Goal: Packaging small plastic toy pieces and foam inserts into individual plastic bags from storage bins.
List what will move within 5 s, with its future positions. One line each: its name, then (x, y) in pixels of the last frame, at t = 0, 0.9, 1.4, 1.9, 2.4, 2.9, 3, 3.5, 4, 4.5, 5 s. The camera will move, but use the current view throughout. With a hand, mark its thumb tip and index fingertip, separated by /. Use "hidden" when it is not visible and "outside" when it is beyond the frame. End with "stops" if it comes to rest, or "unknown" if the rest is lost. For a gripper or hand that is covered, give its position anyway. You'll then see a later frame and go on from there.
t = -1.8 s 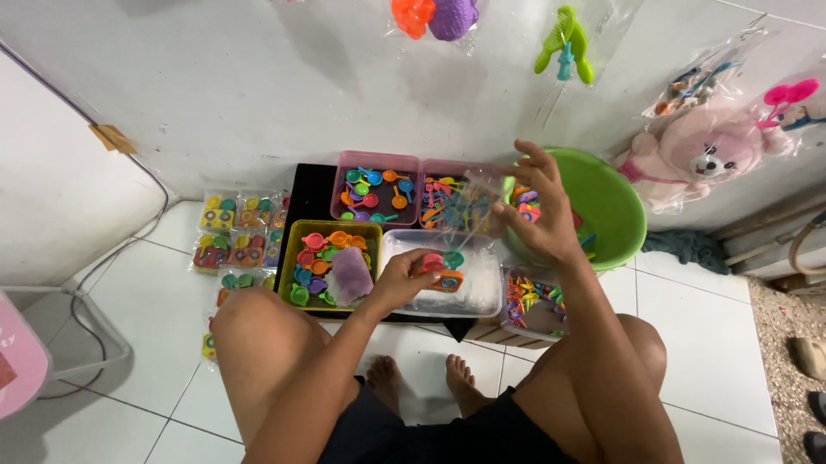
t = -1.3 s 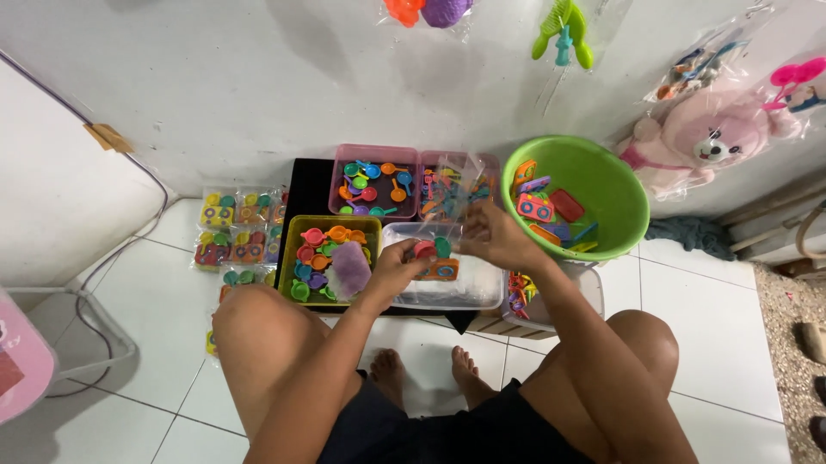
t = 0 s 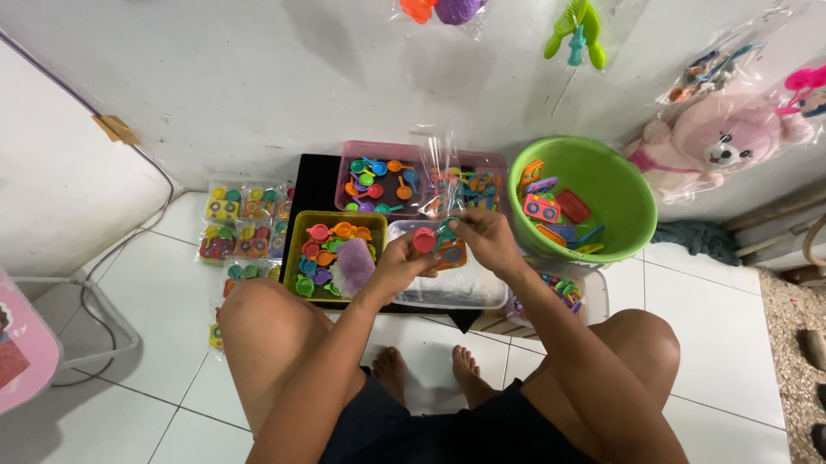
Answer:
clear plastic bag: (436, 180) (438, 183) (435, 208) (434, 197) (433, 223) (433, 227) (432, 226) (443, 235) (439, 223) (442, 215) (373, 192)
orange toy stove with red and teal pans: (441, 246) (438, 245) (434, 243) (432, 240) (431, 234) (431, 231) (431, 231) (445, 241) (440, 233) (441, 224) (374, 200)
left hand: (441, 256)/(433, 244) (431, 242)/(427, 230) (417, 223)/(420, 220) (413, 218)/(407, 206) (415, 219)/(411, 205) (411, 217)/(408, 214) (412, 219)/(408, 214) (440, 253)/(435, 216) (432, 242)/(422, 222) (432, 240)/(417, 220) (379, 206)/(364, 191)
right hand: (447, 225)/(446, 227) (453, 217)/(455, 214) (459, 220)/(461, 215) (465, 215)/(475, 206) (463, 217)/(468, 205) (460, 217)/(462, 209) (462, 221)/(462, 212) (456, 222)/(461, 205) (448, 239)/(458, 195) (440, 242)/(452, 225) (472, 224)/(479, 195)

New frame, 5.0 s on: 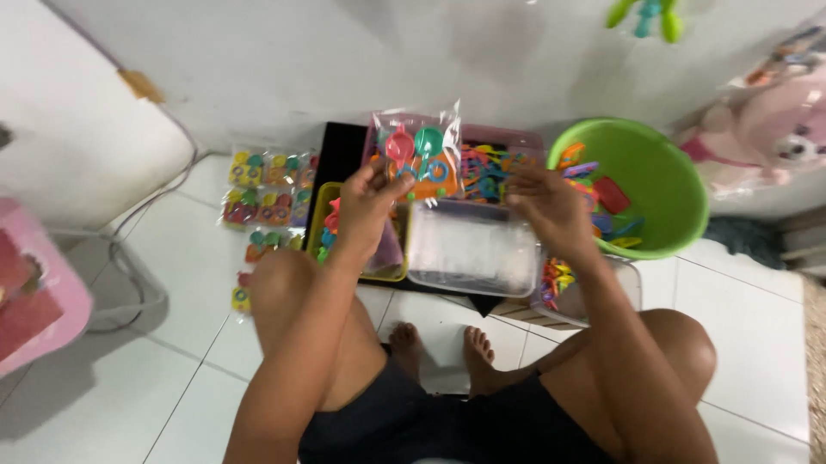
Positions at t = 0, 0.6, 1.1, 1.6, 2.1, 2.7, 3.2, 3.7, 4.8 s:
clear plastic bag: (417, 155) (352, 144) (349, 159) (344, 155) (244, 207) stops
orange toy stove with red and teal pans: (418, 164) (354, 148) (349, 161) (344, 156) (244, 208) stops
purple and white cloth: (385, 247) (385, 247) (385, 247) (385, 247) (385, 247) (385, 247) (397, 258) (563, 213) (572, 182)
pink toy stove with blue burners: (582, 196) (582, 196) (582, 196) (582, 196) (582, 196) (582, 196) (582, 196) (582, 196) (608, 194)
left hand: (413, 178)/(398, 162) (347, 151)/(334, 138) (338, 158)/(335, 144) (332, 157)/(327, 141) (331, 168)/(313, 144) (420, 222)/(413, 219) (386, 241)/(382, 237) (490, 214)/(485, 199) (526, 160)/(517, 192)
right hand: (510, 203)/(520, 172) (571, 373)/(578, 380) (565, 376)/(574, 384) (557, 373)/(567, 379) (744, 353)/(732, 335) (692, 198)/(694, 192) (652, 207)/(653, 198) (547, 248)/(563, 211) (604, 208)/(600, 184)

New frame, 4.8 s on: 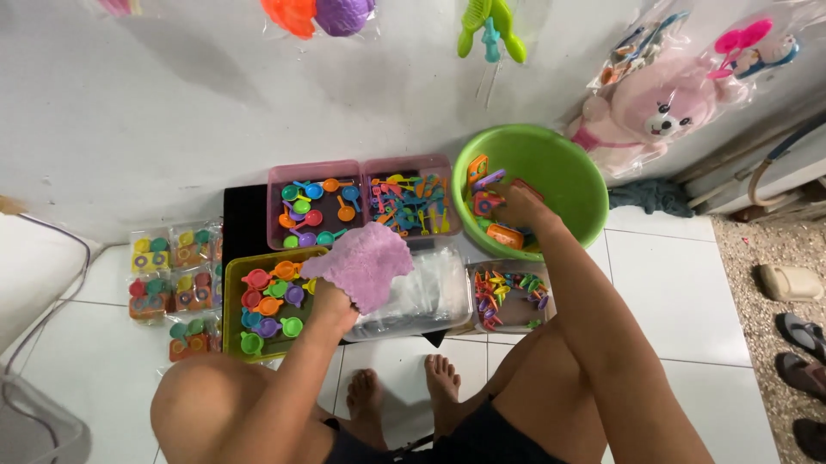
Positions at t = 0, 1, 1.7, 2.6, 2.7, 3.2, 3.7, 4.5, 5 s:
purple and white cloth: (365, 264) (353, 265) (351, 253) (349, 270) (351, 285) (366, 278) (343, 263) (343, 252) (360, 258)
green toy stove: hidden (515, 190) (416, 227) (387, 234) (388, 236) (394, 242) (382, 241) (382, 246) (382, 249)
pink toy stove with blue burners: (489, 202) (503, 246) stops
left hand: (383, 208)/(382, 239) (296, 262)/(297, 267) (400, 238)/(391, 227) (373, 247)/(363, 261) (367, 242)/(365, 263) (370, 241)/(378, 260) (328, 239)/(371, 229) (346, 236)/(371, 230) (367, 244)/(362, 246)
right hand: (492, 214)/(485, 192) (516, 196)/(522, 196) (431, 224)/(431, 205) (404, 248)/(395, 232) (402, 251)/(394, 235) (404, 257)/(395, 240) (379, 260)/(368, 257) (376, 261)/(377, 239) (372, 272)/(402, 206)

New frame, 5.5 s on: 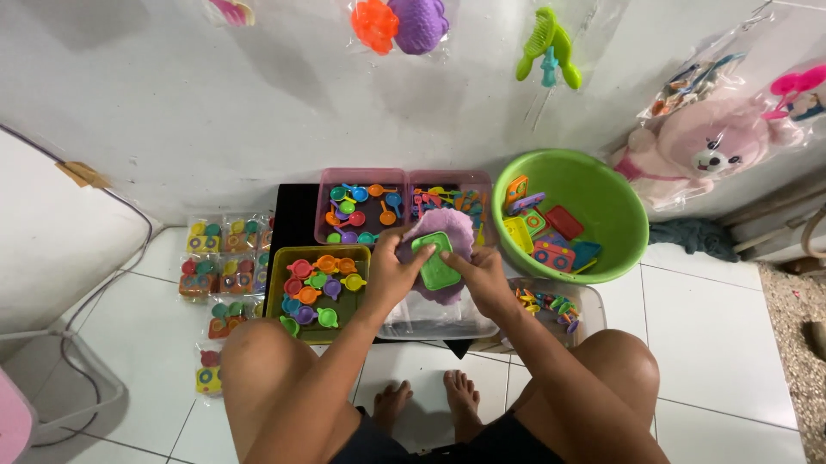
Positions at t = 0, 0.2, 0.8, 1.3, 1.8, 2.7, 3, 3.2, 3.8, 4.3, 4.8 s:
purple and white cloth: (440, 253) (463, 239) (457, 227) (442, 219) (433, 229) (436, 228) (440, 229) (442, 238) (446, 238) (436, 230) (434, 233)
green toy stove: (436, 260) (444, 251) (438, 251) (436, 248) (430, 251) (425, 249) (425, 252) (414, 242) (427, 240) (420, 250) (413, 245)
left hand: (437, 248)/(416, 233) (457, 272)/(440, 233) (452, 275)/(436, 232) (443, 260)/(429, 231) (437, 254)/(416, 236) (428, 250)/(425, 225) (425, 251)/(429, 224) (409, 239)/(414, 213) (429, 247)/(426, 231) (411, 243)/(430, 232) (398, 234)/(421, 224)
right hand: (438, 253)/(445, 263) (454, 244)/(458, 255) (452, 258)/(455, 237) (458, 257)/(436, 268) (439, 272)/(429, 263) (455, 254)/(439, 277) (459, 248)/(447, 279) (462, 247)/(446, 280) (463, 254)/(446, 268) (454, 251)/(447, 279) (451, 251)/(451, 275)

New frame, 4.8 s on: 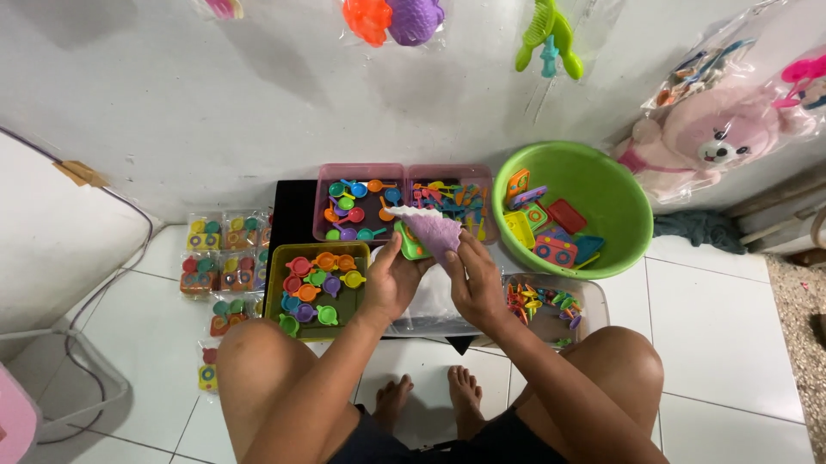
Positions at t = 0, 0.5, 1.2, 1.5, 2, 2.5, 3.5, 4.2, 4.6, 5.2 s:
purple and white cloth: (432, 229) (438, 231) (438, 230) (435, 231) (420, 234) (424, 231) (452, 215) (441, 238) (416, 248) (454, 259)
green toy stove: (412, 241) (408, 238) (421, 246) (425, 253) (411, 242) (396, 230) (443, 253) (427, 249) (406, 237) (430, 255)
left hand: (396, 230)/(420, 220) (376, 222)/(408, 217) (412, 236)/(432, 227) (422, 237)/(428, 221) (410, 235)/(407, 227) (388, 225)/(392, 212) (454, 275)/(442, 229) (429, 245)/(419, 231) (412, 240)/(402, 230) (449, 265)/(425, 240)
right hand: (449, 247)/(450, 271) (459, 247)/(456, 273) (466, 241)/(453, 265) (456, 247)/(448, 274) (436, 258)/(426, 228) (443, 250)/(431, 270) (470, 241)/(457, 222) (453, 262)/(445, 272) (444, 254)/(422, 246) (457, 241)/(451, 238)

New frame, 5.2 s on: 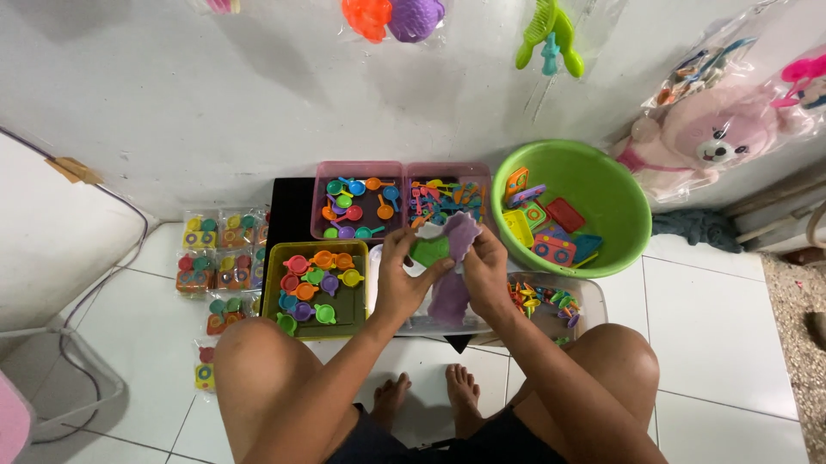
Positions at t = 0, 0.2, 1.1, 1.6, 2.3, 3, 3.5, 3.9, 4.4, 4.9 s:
purple and white cloth: (456, 255) (458, 254) (461, 229) (456, 226) (444, 242) (418, 247) (420, 239) (419, 229) stops
green toy stove: (431, 251) (429, 246) (459, 272) (449, 251) (429, 257) (435, 257) (434, 265) (418, 246) (420, 246) (410, 236)
left hand: (450, 261)/(426, 236) (453, 262)/(422, 216) (470, 303)/(463, 250) (459, 285)/(437, 228) (412, 238)/(427, 245) (432, 243)/(430, 243) (428, 234)/(437, 250) (412, 231)/(420, 245) (417, 238)/(423, 234) (408, 228)/(415, 228)
right hand: (459, 237)/(452, 235) (457, 240)/(452, 238) (472, 220)/(456, 235) (459, 241)/(455, 230) (454, 246)/(457, 234) (445, 245)/(441, 239) (440, 249)/(433, 248) (433, 256)/(432, 252) (437, 255)/(436, 257) (428, 255)/(427, 249)

